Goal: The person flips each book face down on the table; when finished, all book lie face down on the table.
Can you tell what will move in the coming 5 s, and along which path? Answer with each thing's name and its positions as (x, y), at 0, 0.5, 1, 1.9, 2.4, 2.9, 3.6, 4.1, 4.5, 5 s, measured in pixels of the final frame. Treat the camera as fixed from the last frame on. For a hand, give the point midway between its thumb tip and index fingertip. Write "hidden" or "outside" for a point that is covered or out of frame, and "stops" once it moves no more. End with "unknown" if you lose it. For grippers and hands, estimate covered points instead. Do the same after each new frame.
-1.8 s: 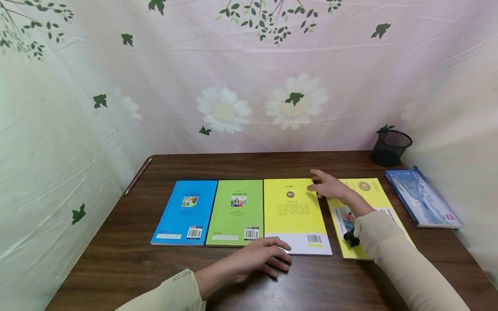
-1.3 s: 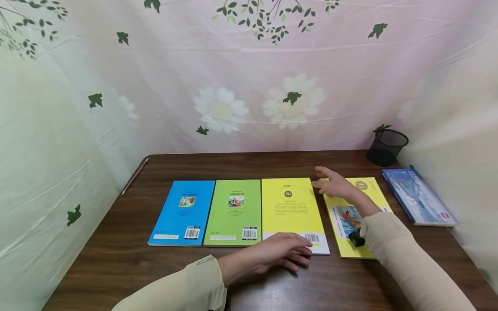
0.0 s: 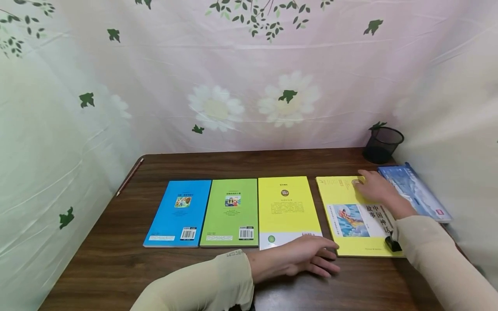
left hand: (344, 249) (345, 247) (342, 245) (341, 241) (349, 242) (353, 241) (351, 231) (348, 229) stops
right hand: (364, 177) (366, 178) (366, 179) (366, 180) (366, 179) (366, 178) (367, 177) (347, 175) (321, 170) (320, 173)

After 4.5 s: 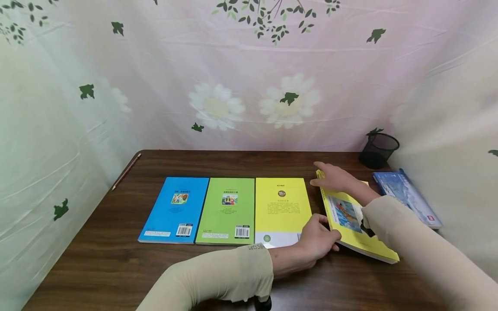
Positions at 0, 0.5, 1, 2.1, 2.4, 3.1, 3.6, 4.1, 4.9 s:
yellow book with illustrated cover: (355, 214) (353, 215) (354, 214) (354, 198) (352, 197) (352, 195) (354, 188) (356, 186) (360, 191)
left hand: (342, 229) (342, 228) (344, 227) (348, 222) (346, 222) (341, 221) (340, 221) (337, 221) (333, 220)
right hand: (318, 173) (317, 175) (317, 173) (336, 151) (340, 147) (353, 140) (367, 132) (374, 129) (378, 137)

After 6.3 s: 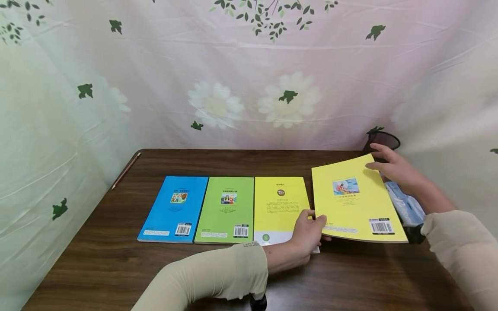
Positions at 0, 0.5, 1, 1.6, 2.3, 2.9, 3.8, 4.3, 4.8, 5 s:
yellow book with illustrated cover: (355, 198) (354, 204) (352, 206) (349, 211) (348, 212) stops
left hand: (329, 216) (335, 223) (336, 223) (336, 226) (331, 226) (338, 233) (330, 229) (329, 228) (334, 237) (334, 242)
right hand: (375, 153) (372, 159) (371, 163) (366, 170) (364, 172) (363, 175) stops

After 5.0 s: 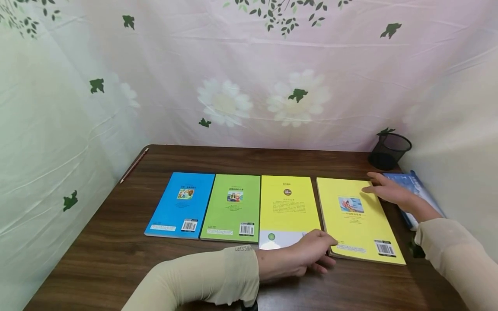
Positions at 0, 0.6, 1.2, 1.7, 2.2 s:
left hand: (342, 245) (357, 261) stops

